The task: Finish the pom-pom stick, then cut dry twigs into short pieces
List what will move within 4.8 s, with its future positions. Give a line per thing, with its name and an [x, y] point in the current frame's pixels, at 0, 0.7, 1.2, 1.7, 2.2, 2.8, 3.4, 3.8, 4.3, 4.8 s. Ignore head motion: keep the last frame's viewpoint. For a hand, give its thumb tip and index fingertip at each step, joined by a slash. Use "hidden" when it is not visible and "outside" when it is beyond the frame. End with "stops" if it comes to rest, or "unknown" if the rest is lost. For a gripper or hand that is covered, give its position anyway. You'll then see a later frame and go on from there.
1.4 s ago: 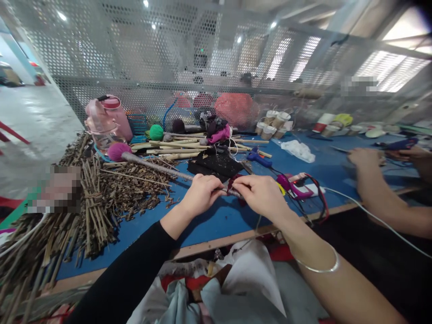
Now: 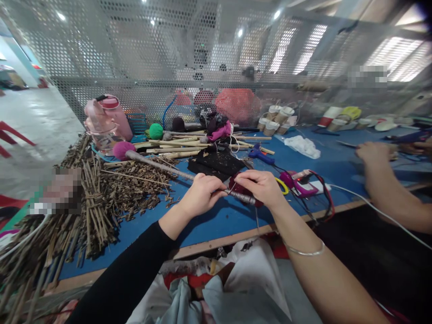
right hand: [236, 180]/[234, 182] [236, 188]/[231, 193] [240, 185]/[235, 192] [230, 188]/[227, 190] [233, 188]/[231, 194] [232, 187]/[231, 191] [234, 187]/[231, 195] [229, 191]/[227, 195] [240, 183]/[237, 187] [237, 191]/[232, 196]

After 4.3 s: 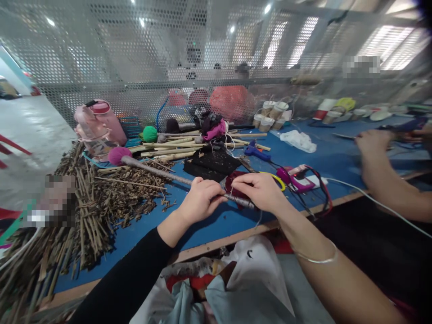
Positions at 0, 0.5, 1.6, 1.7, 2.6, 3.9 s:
left hand: [227, 199]/[224, 196] [226, 199]/[224, 197] [229, 200]/[230, 195] [227, 197]/[227, 193] [232, 208]/[230, 204] [231, 202]/[231, 197]
right hand: [235, 182]/[232, 187] [232, 191]/[227, 196] [234, 197]/[231, 202] [227, 204]/[222, 207] [243, 208]/[237, 212] [238, 210]/[233, 219]

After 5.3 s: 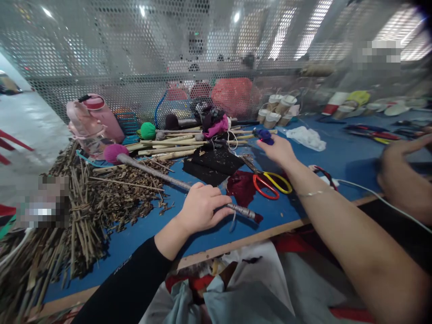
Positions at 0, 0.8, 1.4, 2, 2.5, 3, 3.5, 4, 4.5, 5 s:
yarn-wrapped stick with magenta pom-pom: [182, 185] [181, 185] [179, 181] [186, 188] [194, 196] [194, 189] [192, 193] [189, 199] [188, 203] [183, 209]
blue hot glue gun: [264, 136] [282, 160] [268, 171] stops
pale bamboo stick: [247, 137] [260, 166] [267, 165] stops
left hand: [235, 211]/[231, 204] [235, 212]/[230, 205] [231, 201]/[228, 194] [231, 210]/[231, 205] [241, 224]/[248, 216] [245, 215]/[246, 212] [244, 218]/[247, 216] [239, 228]/[240, 228] [229, 229]/[233, 229] [227, 247]/[231, 252]
right hand: [258, 143]/[263, 143] [276, 168]/[280, 157] [234, 233]/[235, 200] [263, 197]/[257, 201] [247, 184]/[243, 191] [238, 223]/[230, 227] [257, 222]/[247, 223] [246, 224]/[232, 214] [236, 235]/[234, 226] [231, 251]/[233, 241]

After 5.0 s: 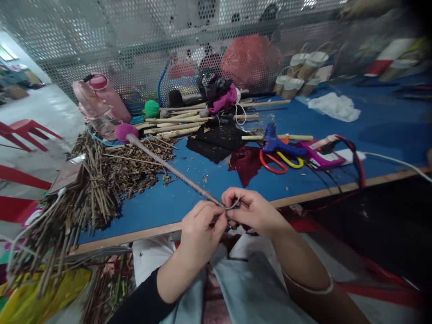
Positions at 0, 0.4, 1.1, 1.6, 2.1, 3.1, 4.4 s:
yarn-wrapped stick with magenta pom-pom: [181, 177] [183, 177] [185, 181] [185, 182] [187, 176] [185, 180] [190, 183]
left hand: [221, 211]/[225, 215] [221, 212]/[225, 211] [212, 211]/[216, 211] [212, 212]/[215, 212] [216, 211]/[219, 212] [226, 212]/[224, 202] [231, 218]/[232, 208]
right hand: [226, 214]/[229, 207] [228, 215]/[224, 206] [223, 212]/[217, 215] [217, 209]/[217, 215] [224, 190]/[226, 198] [235, 193]/[231, 188] [250, 224]/[265, 214]

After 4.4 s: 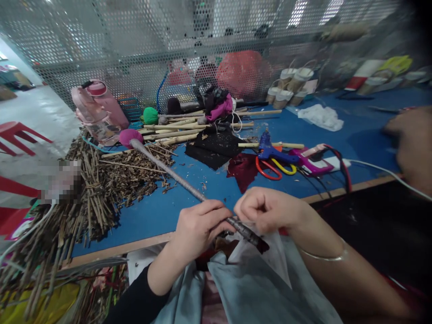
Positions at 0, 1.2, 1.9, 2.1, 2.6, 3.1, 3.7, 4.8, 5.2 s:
yarn-wrapped stick with magenta pom-pom: [192, 191] [188, 167] stops
blue hot glue gun: [271, 151] [271, 151] [282, 143] [295, 163] [283, 185] [286, 187] [281, 190] [298, 175] [267, 149]
left hand: [233, 226]/[233, 216] [238, 190]/[237, 181] [233, 191]/[231, 187] stops
right hand: [252, 233]/[265, 221] [293, 234]/[285, 238] [274, 151]/[279, 140] [299, 174]/[296, 184] [291, 196]/[272, 179] [293, 199]/[276, 178] [289, 203]/[272, 180] [294, 188]/[288, 158] [274, 158]/[274, 137]

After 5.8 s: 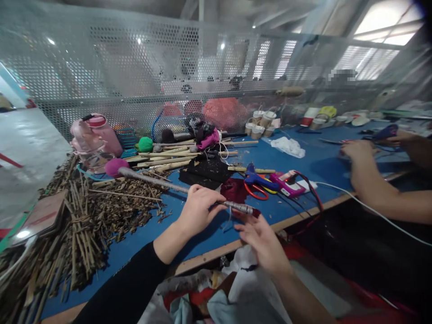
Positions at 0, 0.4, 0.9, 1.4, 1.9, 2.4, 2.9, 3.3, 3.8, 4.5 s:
right hand: [241, 229]/[241, 210] [236, 223]/[233, 235] [245, 200]/[239, 201] [227, 224]/[221, 220] [234, 196]/[233, 198] [228, 222]/[221, 221] [233, 198]/[232, 202] [226, 208]/[224, 207] [216, 255]/[212, 252] [144, 215]/[149, 216]

